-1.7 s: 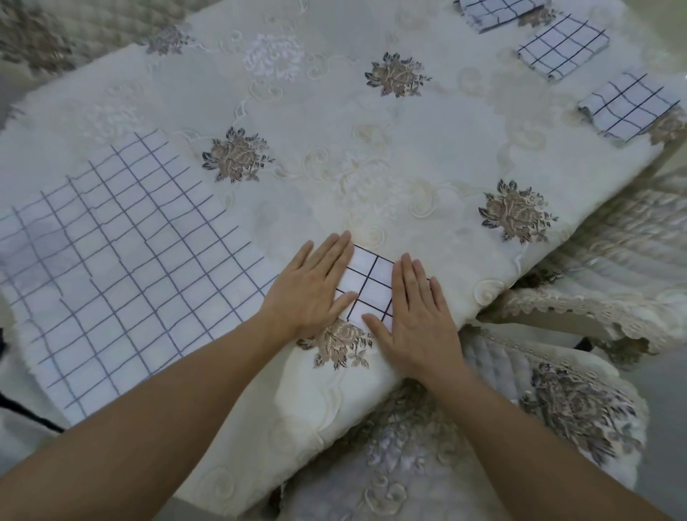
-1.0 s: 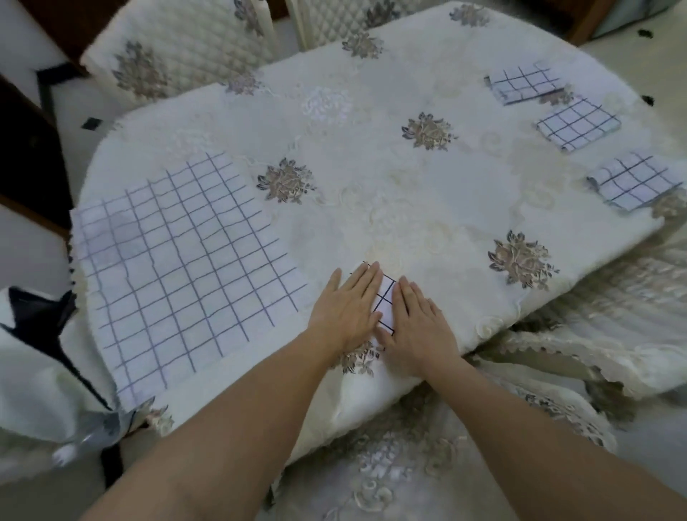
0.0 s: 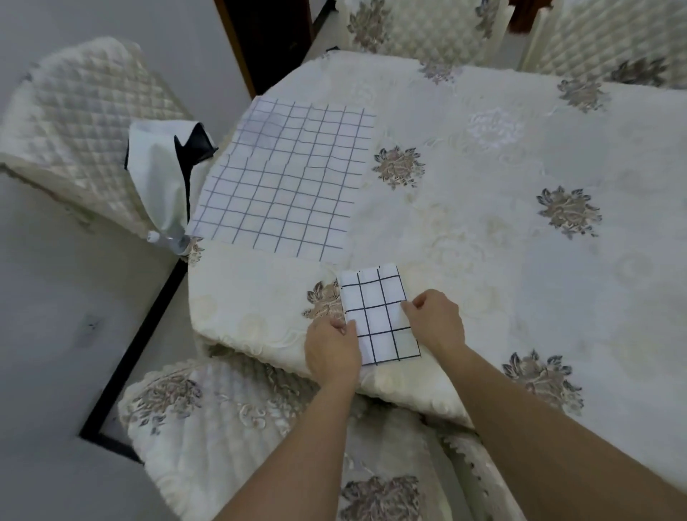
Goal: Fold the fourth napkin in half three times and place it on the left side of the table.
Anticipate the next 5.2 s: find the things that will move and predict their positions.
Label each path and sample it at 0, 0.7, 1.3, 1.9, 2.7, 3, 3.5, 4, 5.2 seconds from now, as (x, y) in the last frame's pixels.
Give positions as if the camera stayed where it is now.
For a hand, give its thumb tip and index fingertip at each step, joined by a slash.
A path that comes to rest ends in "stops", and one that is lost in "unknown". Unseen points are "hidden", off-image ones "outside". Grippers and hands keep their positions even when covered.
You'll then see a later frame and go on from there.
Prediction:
white checked napkin: (379, 315) (379, 317) (384, 309) (464, 330) outside outside outside outside outside
left hand: (351, 320)/(343, 329) (352, 323)/(347, 324) (354, 314)/(357, 319) (423, 295)/(425, 316) outside outside outside outside outside
right hand: (406, 301)/(412, 310) (399, 306)/(405, 314) (408, 293)/(409, 309) (504, 316)/(498, 348) outside outside unknown

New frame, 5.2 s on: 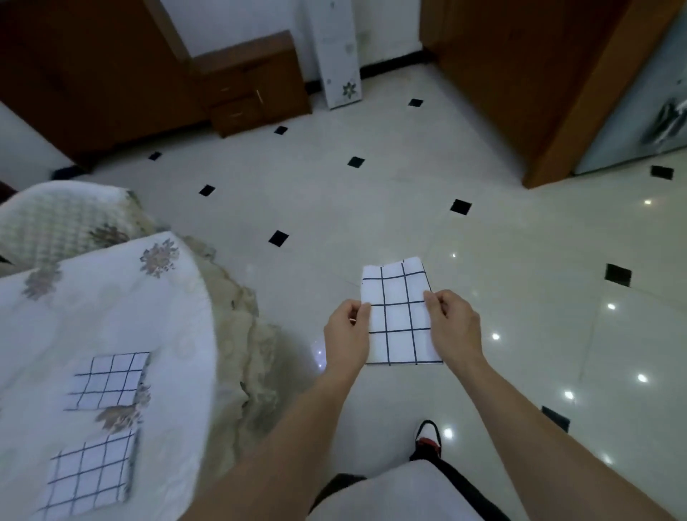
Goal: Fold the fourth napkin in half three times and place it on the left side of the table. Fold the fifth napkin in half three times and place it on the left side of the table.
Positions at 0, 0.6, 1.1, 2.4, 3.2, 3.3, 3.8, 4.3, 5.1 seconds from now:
white checked napkin: (399, 313) (281, 232) (167, 201) (83, 299) (45, 258) (45, 258) (45, 258) (45, 258) hidden
left hand: (365, 307)/(369, 320) (262, 252)/(270, 260) (164, 229)/(172, 232) (103, 335)/(115, 332) (29, 315)/(13, 342) (4, 305)/outside outside outside (41, 84)/(18, 83)
right hand: (429, 294)/(430, 316) (303, 223)/(311, 238) (195, 197)/(203, 203) (104, 305)/(116, 303) (33, 287)/(40, 287) (12, 284)/(10, 285) outside outside (62, 82)/(55, 76)

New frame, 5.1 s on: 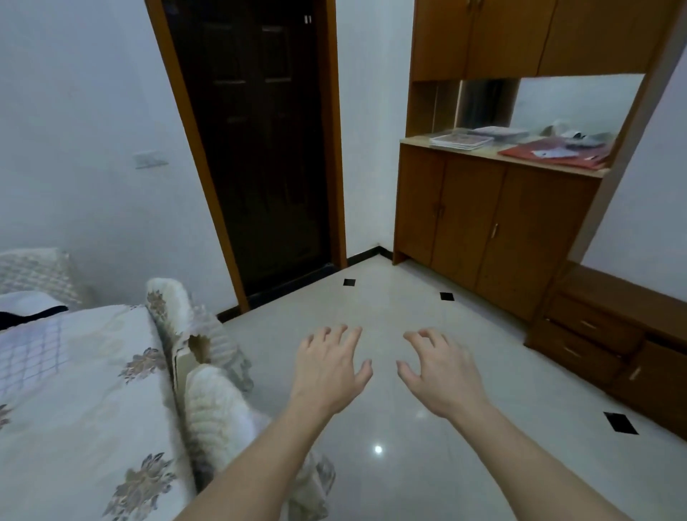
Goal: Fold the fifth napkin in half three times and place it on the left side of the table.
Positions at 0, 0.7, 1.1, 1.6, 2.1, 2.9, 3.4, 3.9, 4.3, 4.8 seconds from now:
left hand: (371, 357)/(357, 326) (357, 277)/(344, 267) (318, 230)/(308, 222) (281, 217)/(271, 212) (241, 207)/(229, 204) (98, 254)/(78, 262) (53, 303)/(30, 315) (69, 338)/(42, 351) (75, 346)/(52, 355) (72, 353)/(60, 356)
right hand: (400, 362)/(406, 336) (375, 280)/(375, 270) (331, 234)/(332, 228) (295, 221)/(295, 217) (251, 205)/(248, 204) (110, 253)/(100, 253) (59, 290)/(43, 296) (64, 325)/(38, 334) (71, 329)/(47, 342) (69, 331)/(55, 337)

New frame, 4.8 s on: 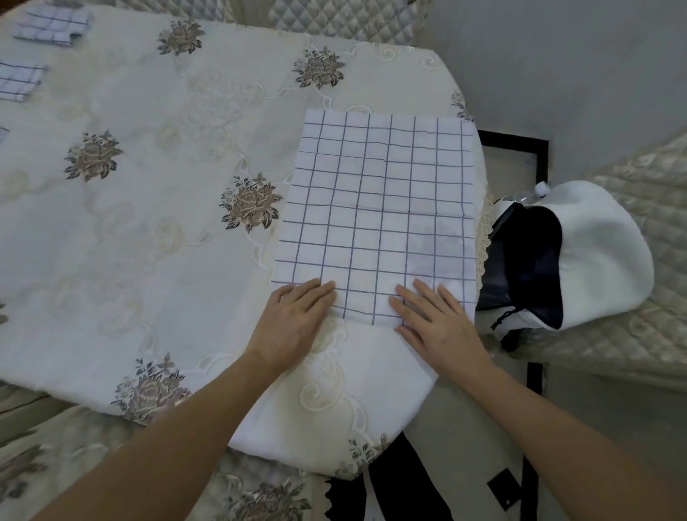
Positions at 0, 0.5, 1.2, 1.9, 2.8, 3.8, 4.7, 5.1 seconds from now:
white checked napkin: (380, 215) (380, 215) (377, 228) (318, 349) (329, 307) (317, 312) stops
left hand: (317, 313)/(330, 297) (294, 308)/(307, 292) (324, 319)/(329, 314) (229, 482)/(254, 457) (260, 253)/(260, 237) (238, 372)/(246, 329) (293, 332)/(286, 294) (282, 340)/(270, 301)
right hand: (400, 322)/(398, 299) (400, 327)/(400, 295) (404, 345)/(401, 310) (413, 464)/(383, 452) (391, 248)/(392, 228) (369, 361)/(353, 330) (355, 320)/(369, 281) (347, 314)/(357, 274)

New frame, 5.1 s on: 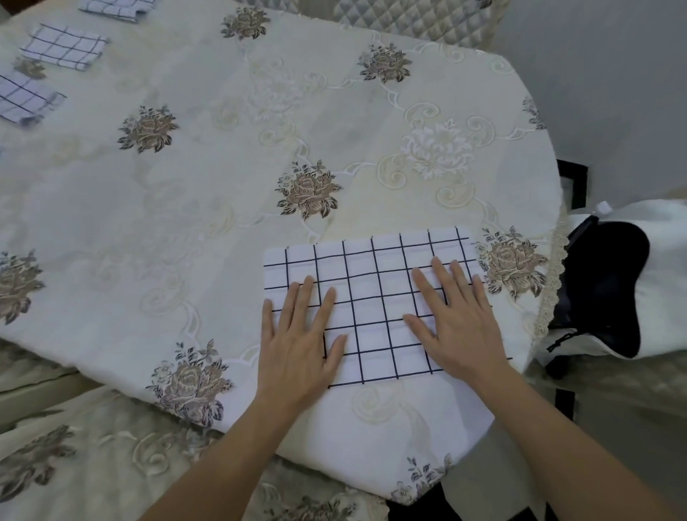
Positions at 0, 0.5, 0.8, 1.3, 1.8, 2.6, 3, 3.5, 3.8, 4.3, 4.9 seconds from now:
white checked napkin: (380, 306) (380, 306) (380, 306) (380, 306) (380, 306) (380, 306) (380, 306) (380, 306) (380, 306) (425, 312) (436, 273)
left hand: (339, 336)/(327, 293) (361, 330)/(348, 284) (363, 332)/(352, 285) (366, 304)/(351, 259) (360, 299)/(342, 255) (352, 343)/(338, 294) (435, 304)/(459, 276) (470, 284)/(496, 274) (474, 287)/(495, 275) (495, 258)/(507, 254) (477, 190)/(476, 185)
right hand: (410, 315)/(422, 273) (400, 308)/(409, 264) (385, 323)/(397, 281) (376, 279)/(396, 237) (408, 272)/(430, 231) (436, 319)/(458, 274) (500, 328)/(521, 303) (480, 305)/(504, 297) (477, 297)/(498, 305) (519, 277)/(530, 275) (526, 223)/(523, 214)

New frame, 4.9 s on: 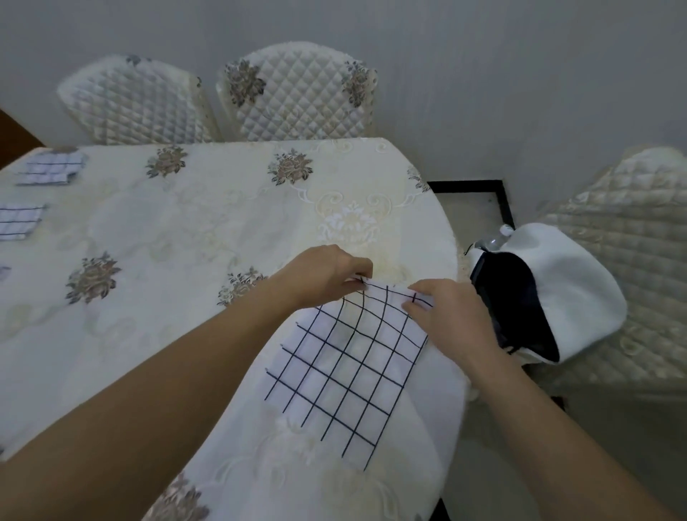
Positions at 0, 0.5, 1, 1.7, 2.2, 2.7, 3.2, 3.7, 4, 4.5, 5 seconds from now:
white checked napkin: (349, 365) (323, 398) (334, 389) stops
left hand: (364, 284)/(365, 278) (297, 388)/(307, 383) (276, 423)/(288, 414) (331, 374)/(340, 339) (310, 365)/(308, 321) (291, 405)/(292, 359) (325, 370)/(322, 327) (275, 350)/(254, 317) (263, 361)/(244, 346) (272, 373)/(253, 362) (274, 373)/(259, 367)
right hand: (408, 302)/(407, 293) (360, 434)/(349, 412) (356, 474)/(353, 441) (329, 390)/(350, 353) (349, 404)/(394, 369) (332, 465)/(368, 413) (341, 409)/(375, 365) (358, 384)/(372, 343) (316, 340)/(305, 319) (283, 357)/(265, 343) (288, 365)/(275, 346)

